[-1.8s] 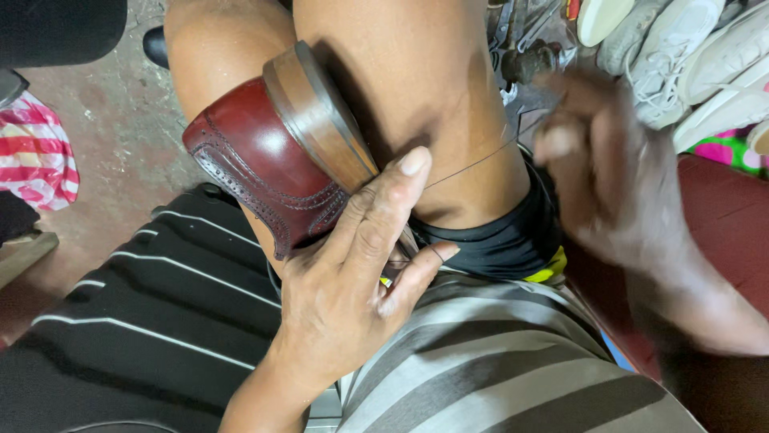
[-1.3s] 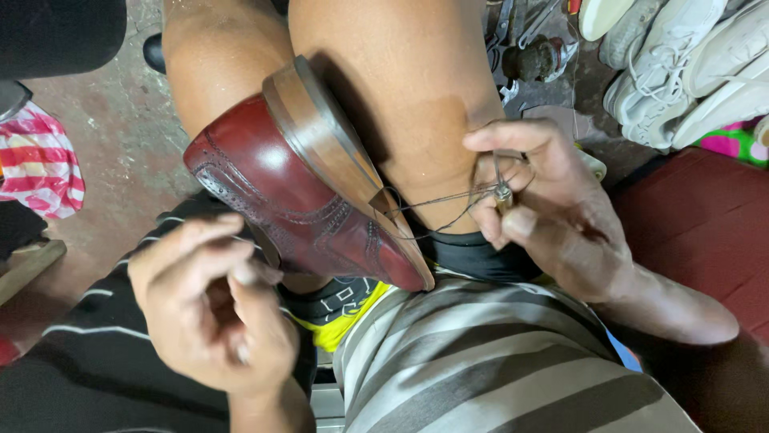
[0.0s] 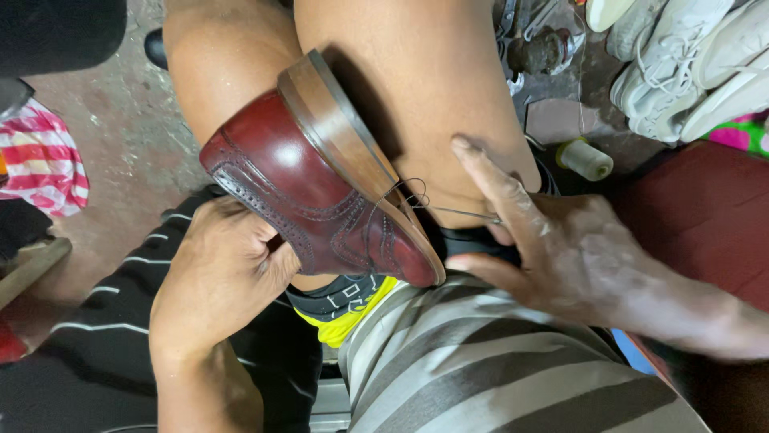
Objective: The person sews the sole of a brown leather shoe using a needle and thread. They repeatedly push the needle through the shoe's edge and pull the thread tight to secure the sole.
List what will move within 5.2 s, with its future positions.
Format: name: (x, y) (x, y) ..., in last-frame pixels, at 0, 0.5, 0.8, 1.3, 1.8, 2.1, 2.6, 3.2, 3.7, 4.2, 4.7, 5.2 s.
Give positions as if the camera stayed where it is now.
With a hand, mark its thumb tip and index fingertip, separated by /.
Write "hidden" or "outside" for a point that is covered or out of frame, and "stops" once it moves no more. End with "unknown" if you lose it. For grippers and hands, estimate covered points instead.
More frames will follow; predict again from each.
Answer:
reddish-brown leather brogue shoe: (322, 180) (321, 180) (323, 176) (326, 187) (333, 195) (324, 174) (333, 219) (330, 223) (319, 198) (308, 176) (394, 182) (393, 187)
wooden-handled stitching awl: (495, 219) (425, 218) (505, 156) (465, 172) (472, 163) (495, 146) (408, 249) (387, 255) (391, 224) (425, 211) (460, 196) (482, 184)
thin black thread: (411, 195) (408, 209) (456, 191) (413, 198) (419, 200) (462, 174) (416, 266) (416, 266) (369, 244) (321, 221) (272, 198) (299, 251)
left hand: (313, 235)/(313, 220) (317, 239)/(312, 221) (299, 236)/(268, 252) (337, 254)/(331, 225) (318, 244)/(336, 213) (357, 254)/(336, 216) (314, 270)/(304, 206) (332, 273)/(324, 230) (365, 272)/(338, 211) (367, 251)/(339, 205) (86, 182)/(50, 170) (269, 259)/(260, 256)
right hand: (471, 268)/(474, 145) (448, 224)/(449, 204) (494, 178)/(512, 189) (437, 193)/(456, 212) (433, 164)/(467, 191) (497, 159)/(481, 197) (459, 253)/(433, 240) (446, 268)/(411, 251) (431, 234)/(403, 217) (400, 217)/(392, 193) (474, 202)/(452, 192) (459, 207)/(451, 197)

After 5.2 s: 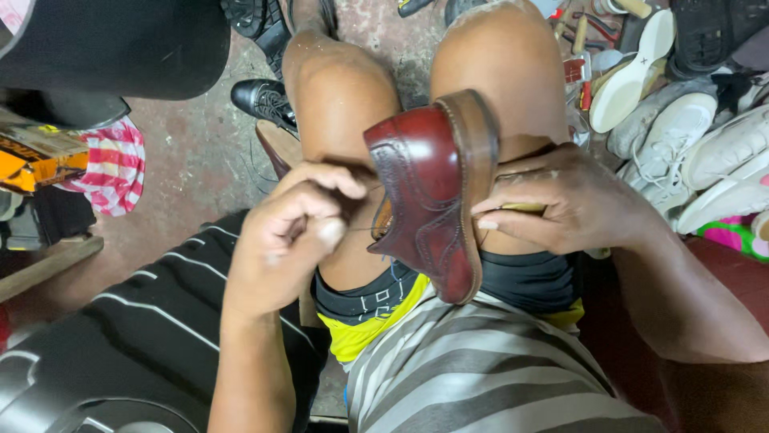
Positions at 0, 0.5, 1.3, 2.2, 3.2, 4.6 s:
reddish-brown leather brogue shoe: (439, 196) (398, 194) (382, 184) (390, 189) (389, 171) (394, 166)
wooden-handled stitching awl: (511, 207) (454, 218) hidden (452, 208) (493, 229) (538, 195)
thin black thread: (361, 229) (471, 232) hidden hidden (464, 224) (498, 212)
left hand: (337, 229)/(330, 226) (363, 217)/(366, 214) (372, 221)/(386, 194) (359, 225)/(374, 208) (458, 231)/(463, 207) (509, 262)/(478, 156)
right hand: (489, 224)/(483, 216) (471, 220)/(457, 213) (467, 227)/(445, 208) (461, 225)/(470, 196) (483, 251)/(512, 208) (583, 176)/(574, 152)

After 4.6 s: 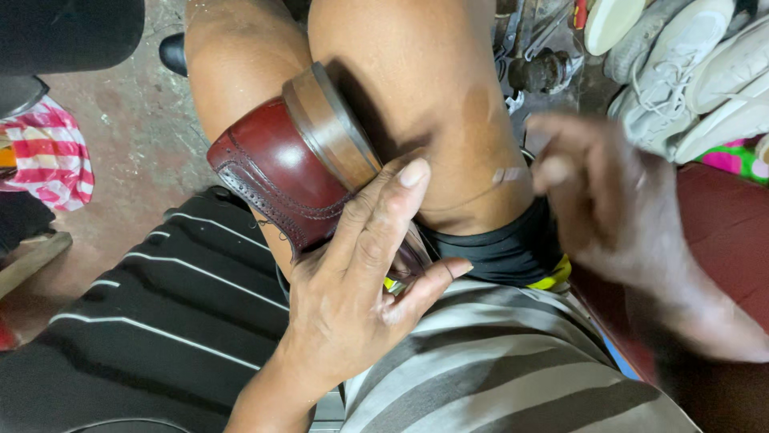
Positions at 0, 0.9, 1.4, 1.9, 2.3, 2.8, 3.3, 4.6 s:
reddish-brown leather brogue shoe: (315, 180) (323, 191) (326, 191) (333, 193) (326, 187) (331, 189) (330, 211) (329, 231)
wooden-handled stitching awl: (509, 174) (448, 213) (475, 221) (421, 214) (524, 162) (546, 174) (442, 195) (381, 266)
thin black thread: (463, 202) (229, 242) (422, 199) (404, 205) (444, 199) (454, 202) hidden hidden
left hand: (472, 271)/(413, 161) (169, 245)/(154, 293) (299, 245)/(307, 224) (317, 240)/(310, 223) (307, 232)/(268, 254) (306, 246)/(309, 224) (333, 245)/(325, 230) (307, 272)/(310, 238)
right hand: (561, 146)/(549, 118) (395, 260)/(418, 169) (451, 271)/(453, 153) (439, 223)/(434, 185) (483, 182)/(490, 177) (495, 198)/(526, 204) (410, 206)/(434, 217) (441, 266)/(406, 253)

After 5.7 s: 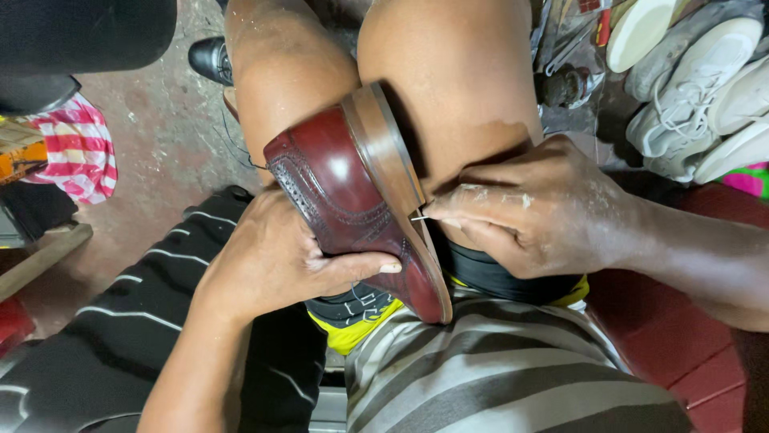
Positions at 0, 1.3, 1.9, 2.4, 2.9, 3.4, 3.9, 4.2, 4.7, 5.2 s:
reddish-brown leather brogue shoe: (363, 202) (419, 207) (445, 199) (389, 214) (375, 212) (362, 202) (367, 210) (362, 206) (370, 198) (376, 199)
wooden-handled stitching awl: (423, 216) (517, 193) (537, 205) (499, 208) (463, 211) (429, 214) (441, 219) (438, 214) (479, 187) (533, 194)
thin black thread: (240, 156) (293, 216) (342, 258) hidden hidden hidden hidden hidden (462, 185) (459, 202)
left hand: (388, 272)/(369, 222) (169, 264)/(125, 230) (256, 253)/(289, 262) (347, 226)/(356, 241) (361, 235)/(367, 234) (341, 239)/(356, 222) (353, 249)/(351, 234) (356, 243)/(359, 228) (344, 238)/(353, 233) (376, 261)/(364, 259)
right hand: (458, 228)/(435, 210) (475, 214)/(472, 207) (508, 218)/(496, 206) (464, 223)/(448, 213) (458, 223)/(449, 217) (450, 235)/(445, 202) (463, 253)/(466, 205) (450, 231)/(461, 200) (457, 226)/(532, 168) (495, 218)/(567, 184)

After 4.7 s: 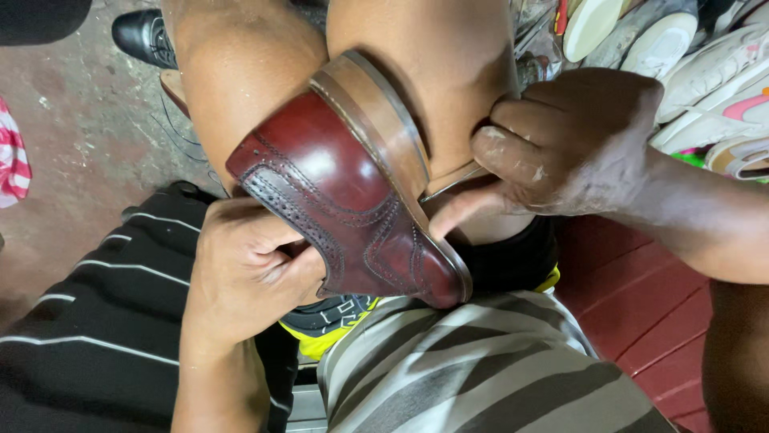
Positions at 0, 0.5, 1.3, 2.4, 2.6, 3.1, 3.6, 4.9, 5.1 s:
wooden-handled stitching awl: (466, 177) (522, 182) (422, 216) (467, 233) (484, 222) (487, 213) (542, 208) (458, 210) (453, 210)
thin black thread: (447, 176) (441, 192) (386, 217) (416, 237) (424, 222) (357, 123) (402, 182) (356, 181) (362, 182)
left hand: (321, 237)/(331, 231) (362, 263)/(350, 262) (365, 252)/(357, 239) (463, 256)/(470, 141) (477, 267)/(466, 139) (494, 268)/(455, 135) (275, 239)/(272, 228) (292, 231)/(287, 216) (304, 246)/(302, 239)
right hand: (443, 220)/(520, 156) (483, 209)/(555, 172) (419, 211)/(417, 192) (443, 250)/(450, 230) (453, 206)/(461, 202) (526, 201)/(522, 184) (505, 262)/(516, 162) (404, 263)/(413, 173) (407, 264)/(418, 179)

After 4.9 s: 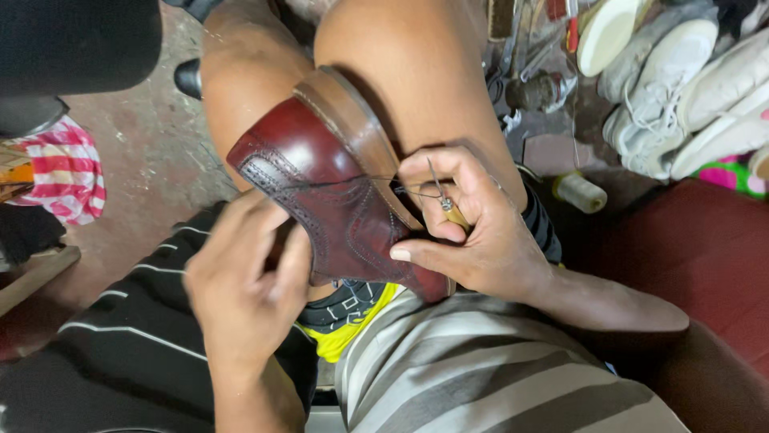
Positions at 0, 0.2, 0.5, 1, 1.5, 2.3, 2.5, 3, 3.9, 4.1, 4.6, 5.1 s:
reddish-brown leather brogue shoe: (339, 192) (337, 190) (336, 191) (341, 197) (342, 192) (344, 195) (343, 209) (340, 193) (343, 246) (357, 261) stops
wooden-handled stitching awl: (447, 204) (443, 205) (443, 214) (506, 215) (477, 158) (482, 151) (453, 183) (451, 153) (597, 161) (522, 196) (336, 283) (339, 287)
thin black thread: (354, 182) (362, 183) (365, 196) (380, 194) (405, 174) (438, 155) (408, 192) (400, 150) (394, 217) hidden hidden hidden
left hand: (295, 222)/(289, 208) (309, 239)/(306, 232) (312, 248)/(297, 254) (310, 239)/(285, 251) (313, 237)/(280, 263) (323, 247)/(326, 228) (313, 250)/(322, 244) (308, 237)/(288, 254) (258, 245)/(289, 199) (271, 245)/(300, 188) (267, 237)/(300, 181) (274, 239)/(307, 181)
right hand: (400, 256)/(404, 172) (403, 257)/(409, 177) (396, 260)/(404, 187) (465, 239)/(455, 149) (427, 179)/(438, 180) (460, 163)/(462, 173) (418, 195)/(428, 195) (420, 167)/(429, 174) (612, 140)/(557, 138) (552, 192)/(534, 174) (399, 286)/(357, 274) (406, 294)/(353, 283)

